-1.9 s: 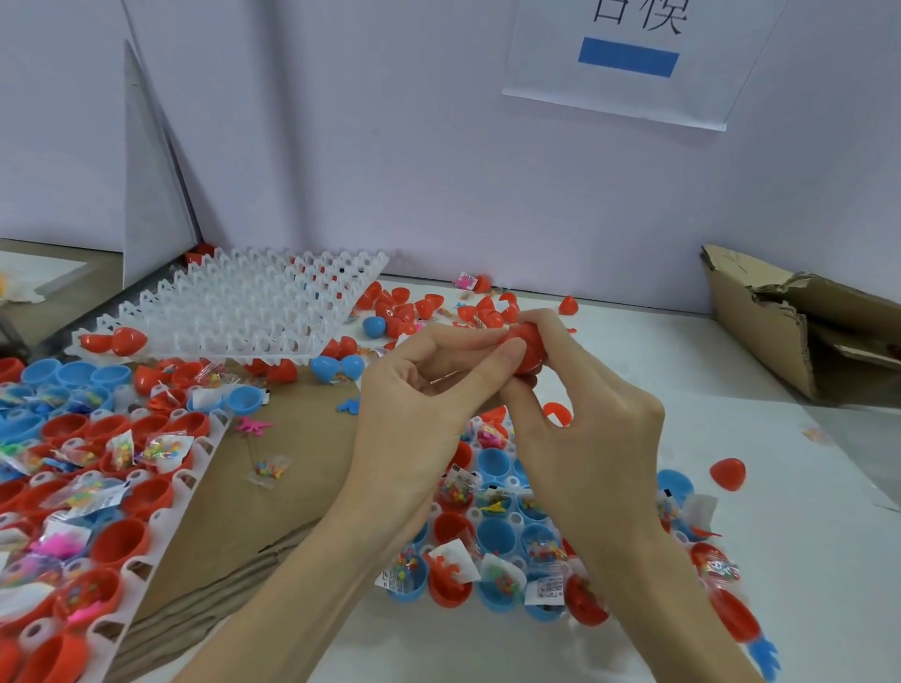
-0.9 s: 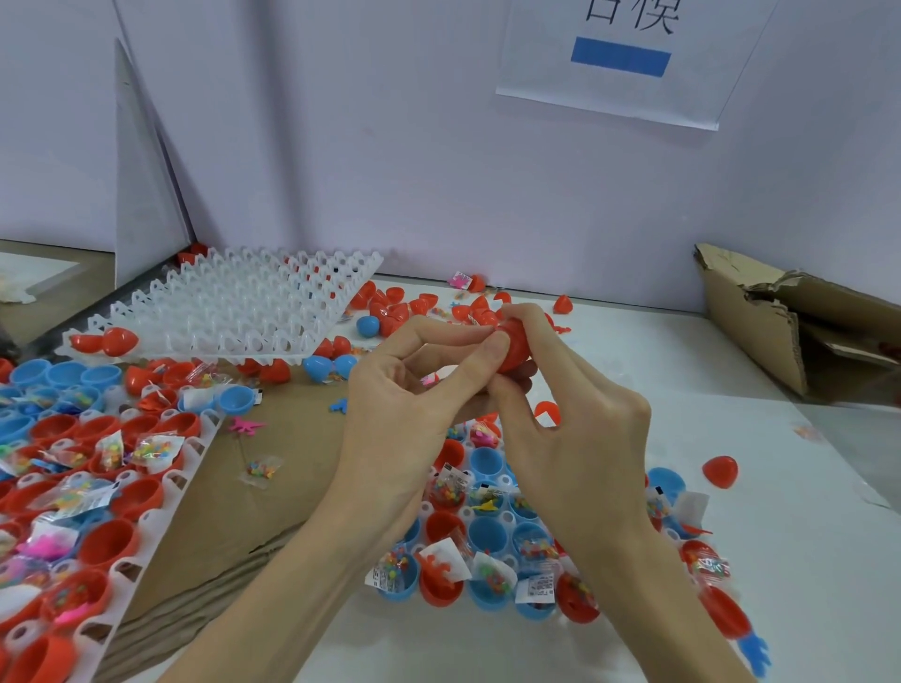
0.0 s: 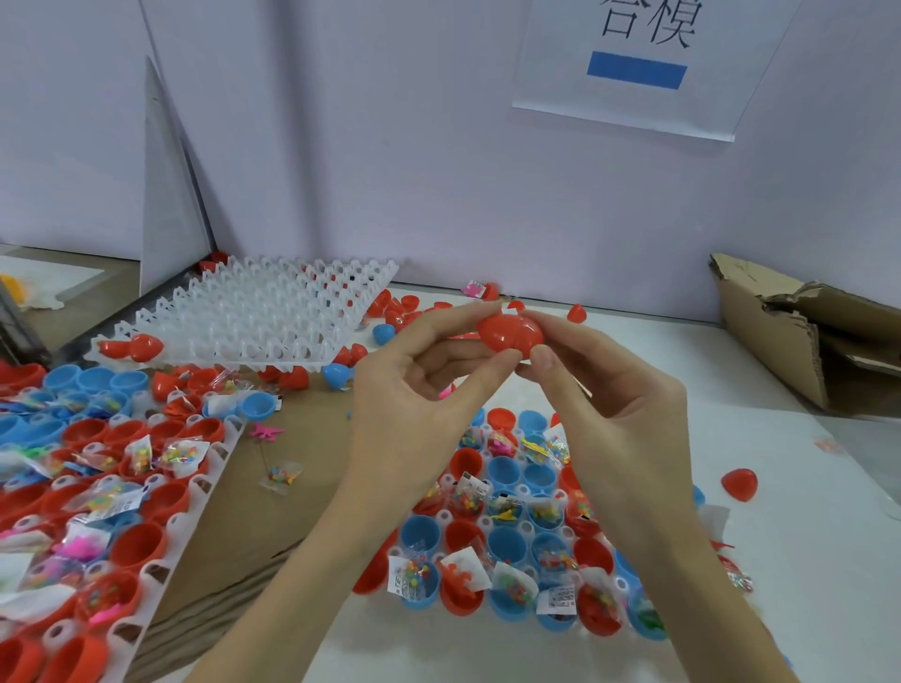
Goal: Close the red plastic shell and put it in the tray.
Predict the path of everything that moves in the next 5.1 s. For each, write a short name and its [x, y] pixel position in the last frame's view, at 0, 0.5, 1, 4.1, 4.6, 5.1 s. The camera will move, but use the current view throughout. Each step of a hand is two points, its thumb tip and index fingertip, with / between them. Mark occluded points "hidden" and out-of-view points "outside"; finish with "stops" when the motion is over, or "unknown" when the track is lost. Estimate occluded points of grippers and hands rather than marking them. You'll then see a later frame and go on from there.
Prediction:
red plastic egg shell: [511, 334] [507, 334] [513, 332] [526, 360] [512, 360] [676, 276]
left hand: [508, 358]/[491, 304] [505, 354]/[498, 291] [504, 342]/[506, 292] [502, 359]/[512, 353] [512, 359]/[503, 349] [413, 308]/[454, 349]
right hand: [540, 351]/[538, 313] [523, 368]/[536, 326] [527, 366]/[539, 329] unknown

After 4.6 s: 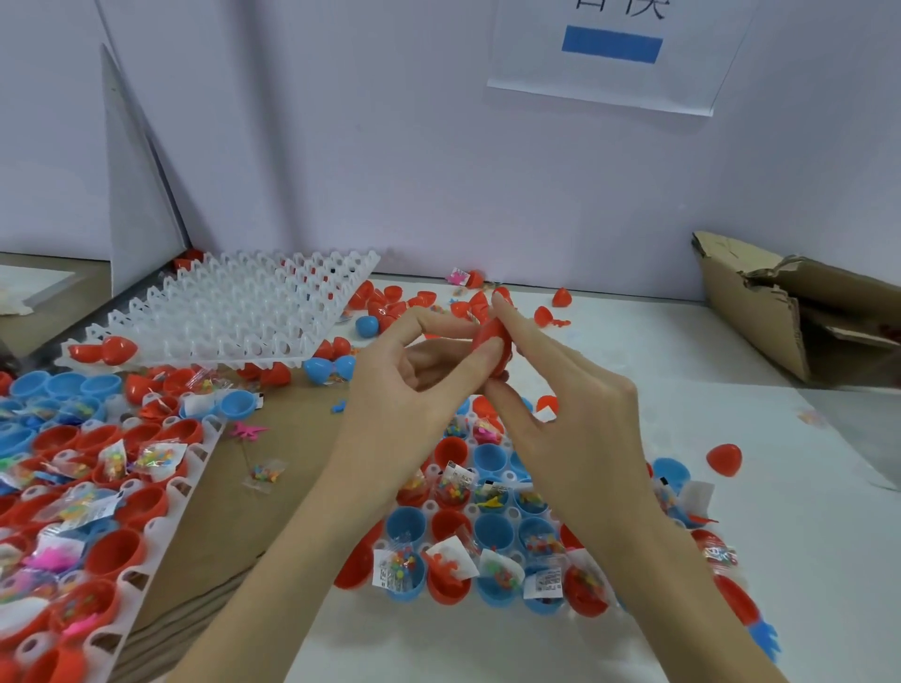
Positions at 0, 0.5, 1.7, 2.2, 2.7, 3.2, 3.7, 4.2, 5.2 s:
red plastic egg shell: [491, 345] [655, 254] hidden hidden hidden hidden hidden hidden hidden
red plastic egg shell: hidden [425, 371] [407, 365] [440, 342] [494, 354] [466, 359] [457, 347] [454, 335] [443, 332]
left hand: [491, 344]/[482, 335] [387, 297]/[433, 336] [314, 305]/[364, 318] [481, 372]/[466, 327] [497, 382]/[484, 356] [468, 351]/[472, 339] [476, 351]/[483, 318] [489, 352]/[474, 318] [485, 351]/[471, 303]
right hand: [492, 375]/[506, 327] [661, 253]/[637, 245] [429, 347]/[430, 347] [485, 330]/[480, 336] [515, 340]/[509, 326] [492, 346]/[487, 320] [496, 341]/[491, 314] [508, 331]/[501, 309] [503, 338]/[493, 306]

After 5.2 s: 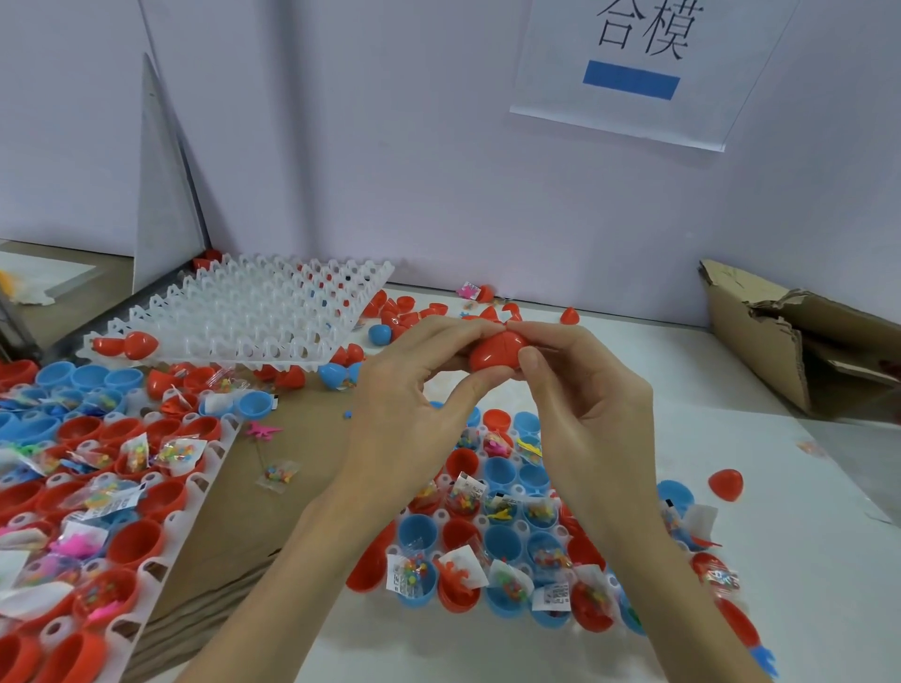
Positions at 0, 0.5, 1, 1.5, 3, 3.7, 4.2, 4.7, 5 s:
red plastic egg shell: [497, 353] [508, 374] [500, 349] [497, 359] [506, 337] [517, 361] [509, 357] [577, 332] [698, 251]
left hand: [505, 367]/[492, 321] [489, 394]/[493, 348] [506, 367]/[498, 319] [502, 374]/[492, 326] [507, 364]/[504, 309] [534, 377]/[521, 329] [522, 372]/[518, 331] [376, 336]/[388, 325] [423, 368]/[434, 370]
right hand: [522, 356]/[514, 325] [478, 381]/[489, 344] [525, 351]/[520, 319] [511, 359]/[508, 316] [549, 329]/[530, 326] [528, 347]/[464, 360] [527, 350]/[470, 360] [595, 323]/[528, 330] [693, 251]/[674, 248]

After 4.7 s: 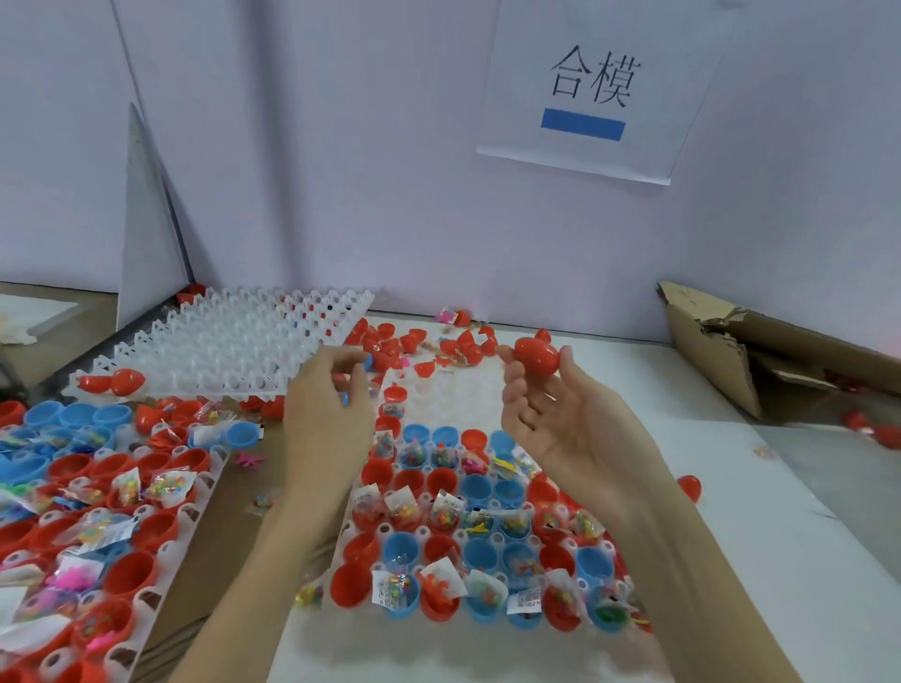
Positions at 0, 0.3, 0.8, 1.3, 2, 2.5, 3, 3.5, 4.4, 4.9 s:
red plastic egg shell: [536, 356] [643, 280] [751, 300] hidden hidden hidden hidden hidden hidden hidden
red plastic egg shell: [394, 400] [394, 400] [394, 400] [390, 397] [424, 373] [466, 390] [465, 379] [477, 364] [462, 364] [462, 385]
left hand: [357, 365]/[369, 355] [403, 393]/[414, 394] [397, 398]/[405, 396] [353, 405]/[364, 384] [431, 388]/[433, 356] [466, 407]/[475, 384] [454, 384]/[456, 362] [456, 376]/[459, 352] [449, 370]/[447, 355] [446, 364]/[457, 375]
right hand: [554, 347]/[496, 355] [640, 279]/[623, 277] [552, 330]/[534, 322] [397, 383]/[400, 383] [445, 353]/[443, 363] [475, 382]/[476, 382] [467, 388]/[460, 359] [477, 375]/[474, 344] [468, 383]/[471, 335] [438, 402]/[472, 349]

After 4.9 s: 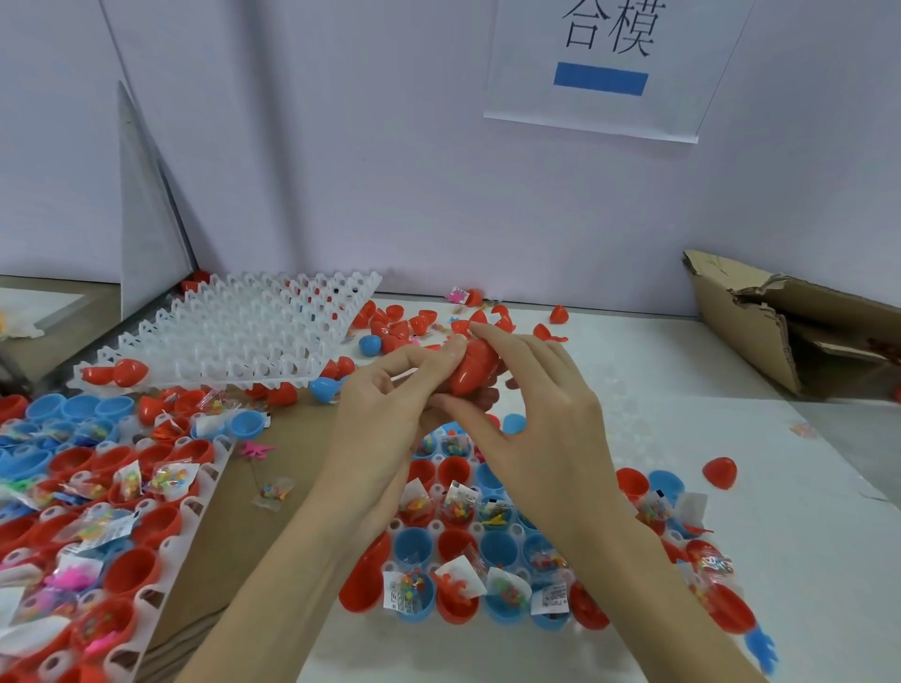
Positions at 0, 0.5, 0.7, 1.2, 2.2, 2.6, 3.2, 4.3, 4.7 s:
red plastic egg shell: [473, 366] [491, 359] [479, 358] [486, 362] [494, 367] [495, 366] [485, 359] [482, 345] [483, 343]
left hand: [455, 344]/[468, 356] [492, 370]/[487, 354] [492, 375]/[475, 352] [501, 379]/[482, 347] [499, 380]/[488, 352] [502, 381]/[488, 355] [487, 377]/[476, 332] [467, 371]/[468, 319] [474, 363]/[474, 314]
right hand: [448, 386]/[484, 328] [480, 384]/[497, 332] [468, 392]/[484, 325] [474, 389]/[495, 325] [478, 393]/[491, 333] [479, 386]/[488, 335] [509, 345]/[495, 332] [507, 338]/[466, 320] [499, 345]/[448, 339]

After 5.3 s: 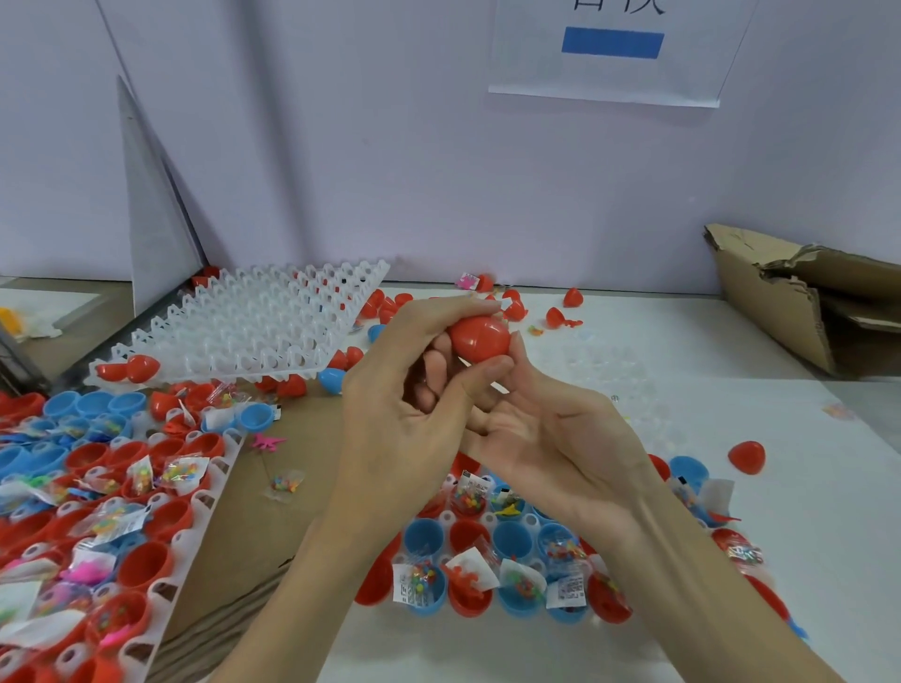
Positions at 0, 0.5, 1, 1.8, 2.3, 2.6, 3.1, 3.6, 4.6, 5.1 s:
red plastic egg shell: [480, 339] [476, 338] [465, 345] [480, 340] [708, 218] [815, 239] hidden hidden hidden hidden
red plastic egg shell: hidden hidden hidden hidden [398, 411] [398, 411] [398, 411] [430, 372] [484, 354] [489, 360]
left hand: [494, 355]/[485, 305] [487, 359]/[491, 314] [478, 343]/[485, 315] [412, 318]/[447, 299] [298, 304]/[379, 323] [296, 308]/[364, 329] [379, 358]/[383, 355] [384, 318]/[400, 337] [480, 371]/[466, 335] [475, 372]/[478, 368]
right hand: [491, 349]/[439, 348] [489, 349]/[441, 336] [477, 360]/[427, 336] [493, 337]/[455, 328] [706, 221]/[680, 213] [706, 242]/[686, 228] [431, 361]/[413, 369] [451, 337]/[453, 353] [497, 346]/[502, 326] [489, 354]/[489, 327]

